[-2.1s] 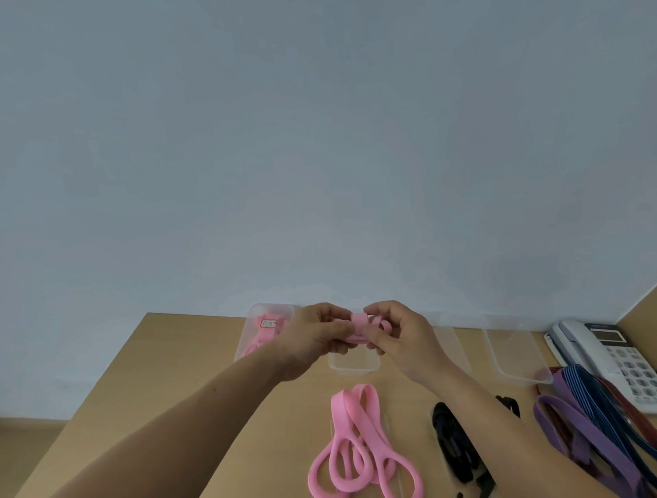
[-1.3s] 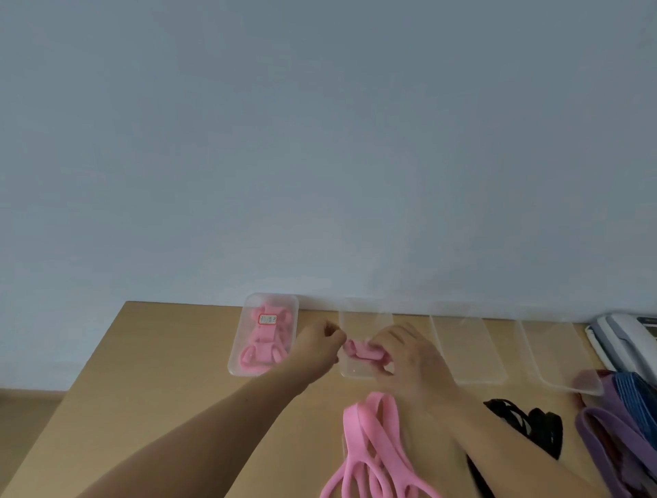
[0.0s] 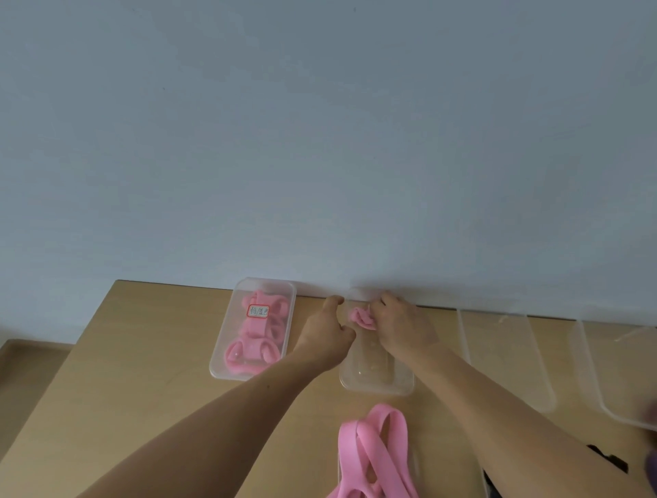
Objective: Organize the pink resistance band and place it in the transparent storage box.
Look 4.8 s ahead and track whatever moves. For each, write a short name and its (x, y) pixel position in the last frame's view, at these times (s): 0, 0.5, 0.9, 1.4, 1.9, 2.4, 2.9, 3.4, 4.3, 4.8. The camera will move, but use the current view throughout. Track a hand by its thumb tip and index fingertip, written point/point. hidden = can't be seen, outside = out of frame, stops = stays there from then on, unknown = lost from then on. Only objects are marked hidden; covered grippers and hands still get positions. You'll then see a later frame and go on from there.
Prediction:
pink resistance band: (370, 459) (370, 459) (370, 459) (372, 480) (397, 487) outside outside outside (411, 493) (414, 486)
left hand: (342, 331)/(341, 298) (349, 321)/(337, 291) (339, 400)/(345, 379) (324, 454)/(333, 428) outside/(403, 438) (428, 478)/(440, 474) (450, 482)/outside outside/(437, 491) outside/(430, 468) outside/(426, 481)
right hand: (382, 331)/(378, 320) (374, 321)/(376, 311) (387, 409)/(382, 412) outside (426, 476)/(428, 488) (504, 487)/outside outside (490, 492)/outside (477, 497)/(464, 483) outside

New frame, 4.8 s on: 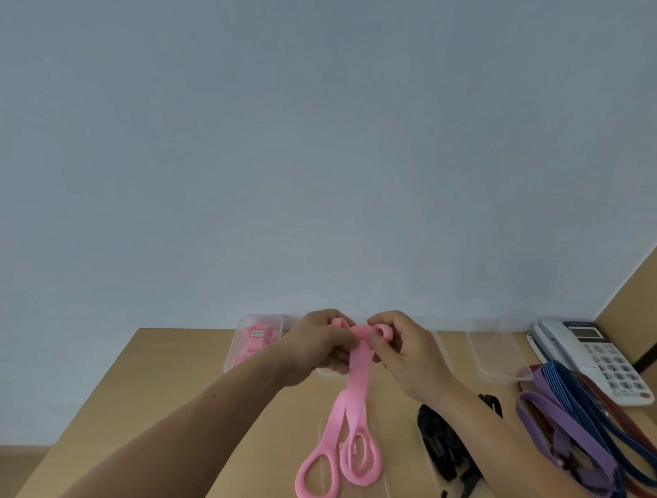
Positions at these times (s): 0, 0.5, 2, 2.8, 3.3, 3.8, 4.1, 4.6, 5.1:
pink resistance band: (359, 378) (365, 374) (358, 357) stops
left hand: (352, 343)/(356, 338) (360, 332)/(365, 339) (364, 341)/(355, 327) (368, 342)/(357, 333) (362, 334)/(354, 319) (358, 337)/(353, 335) (365, 326)/(364, 332) (363, 349)/(360, 321) (363, 332)/(368, 342)

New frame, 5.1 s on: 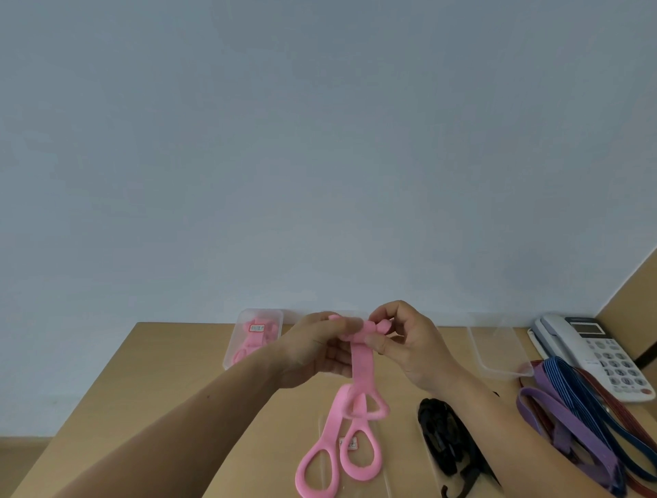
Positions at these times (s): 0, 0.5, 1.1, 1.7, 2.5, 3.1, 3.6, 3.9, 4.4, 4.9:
pink resistance band: (361, 351) (360, 344) (353, 351) (358, 352) (352, 346) (361, 334) (358, 335) (354, 328) (337, 331) (329, 323)
left hand: (365, 329)/(369, 339) (363, 342)/(358, 321) (356, 325)/(350, 328) (356, 356)/(352, 331) (358, 350)/(349, 331) (362, 345)/(355, 333) (360, 336)/(362, 341) (357, 348)/(355, 322) (343, 342)/(342, 324) (317, 322)/(320, 310)
right hand: (364, 338)/(371, 323) (362, 325)/(362, 328) (357, 340)/(356, 315) (362, 334)/(360, 328) (362, 329)/(362, 325) (369, 334)/(374, 323) (365, 348)/(370, 324) (359, 332)/(360, 317) (348, 332)/(345, 336) (332, 310)/(331, 319)

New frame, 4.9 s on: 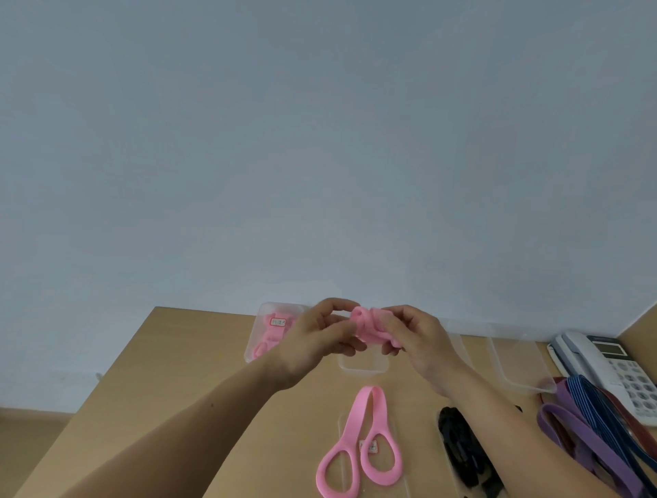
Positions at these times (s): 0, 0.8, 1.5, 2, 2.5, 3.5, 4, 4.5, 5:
pink resistance band: (372, 325) (344, 345) (356, 359) (354, 348) (346, 351) (356, 346) stops
left hand: (362, 324)/(361, 312) (335, 331)/(338, 338) (352, 343)/(357, 354) (343, 337)/(335, 327) (338, 340)/(335, 327) (347, 346)/(349, 338) (342, 354)/(351, 341) (342, 349)/(352, 336) (340, 372)/(347, 360)
right hand: (375, 313)/(371, 322) (341, 325)/(337, 337) (361, 361)/(366, 351) (368, 354)/(370, 344) (361, 343)/(359, 337) (359, 340)/(367, 341) (369, 345)/(369, 339) (372, 341)/(370, 334) (372, 383)/(372, 385)

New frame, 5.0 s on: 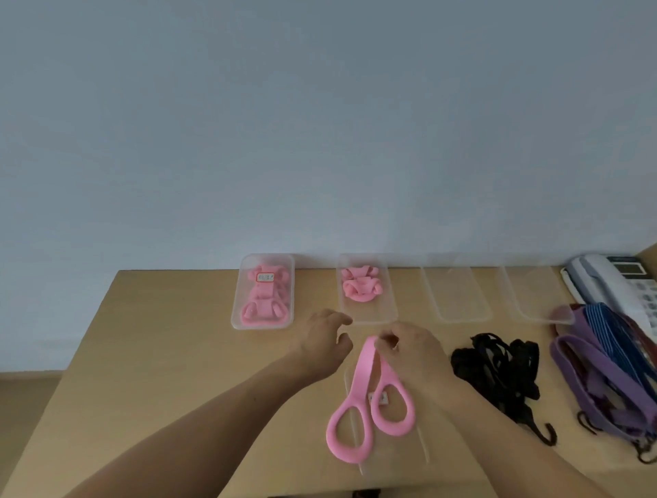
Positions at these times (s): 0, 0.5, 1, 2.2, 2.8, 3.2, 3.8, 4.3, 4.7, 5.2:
pink resistance band: (370, 395) (362, 386) (365, 376) (418, 342) (431, 340) (427, 330) (427, 320) (417, 331) (426, 304) (417, 326)
left hand: (343, 332)/(349, 316) (332, 380)/(336, 363) (348, 383)/(344, 359) (484, 285)/(473, 296) (505, 273)/(492, 286) (467, 276)/(465, 273) (469, 269)/(464, 290) (458, 281)/(451, 276) (460, 289)/(456, 279) (462, 281)/(451, 288)
right hand: (380, 341)/(380, 342) (361, 406)/(365, 415) (375, 390)/(381, 402) (493, 260)/(485, 274) (487, 286)/(500, 270) (499, 268)/(491, 281) (482, 277)/(477, 271) (491, 273)/(484, 286) (473, 281)/(472, 284) (468, 287)/(475, 284)

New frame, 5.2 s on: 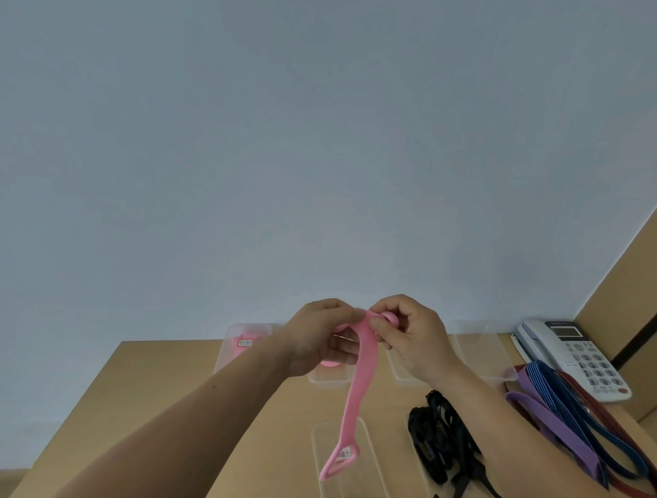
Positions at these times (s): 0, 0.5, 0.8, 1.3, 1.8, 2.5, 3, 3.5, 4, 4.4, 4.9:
pink resistance band: (361, 372) (362, 359) (361, 369) (360, 359) (358, 366) (365, 373) (363, 350) (362, 346) (365, 363) (357, 348) (359, 343)
left hand: (363, 317)/(361, 325) (363, 324)/(357, 316) (362, 328)/(358, 309) (369, 330)/(367, 330) (363, 335)/(358, 322) (369, 329)/(365, 323) (364, 333)/(359, 317) (366, 338)/(361, 333) (361, 319)/(366, 330) (361, 332)/(353, 317) (365, 334)/(361, 336)
right hand: (370, 322)/(369, 317) (368, 326)/(366, 317) (372, 315)/(366, 310) (370, 327)/(365, 318) (375, 341)/(367, 315) (371, 325)/(369, 312) (373, 321)/(372, 306) (369, 326)/(372, 314) (367, 334)/(368, 320) (369, 324)/(367, 312) (366, 325)/(363, 314)

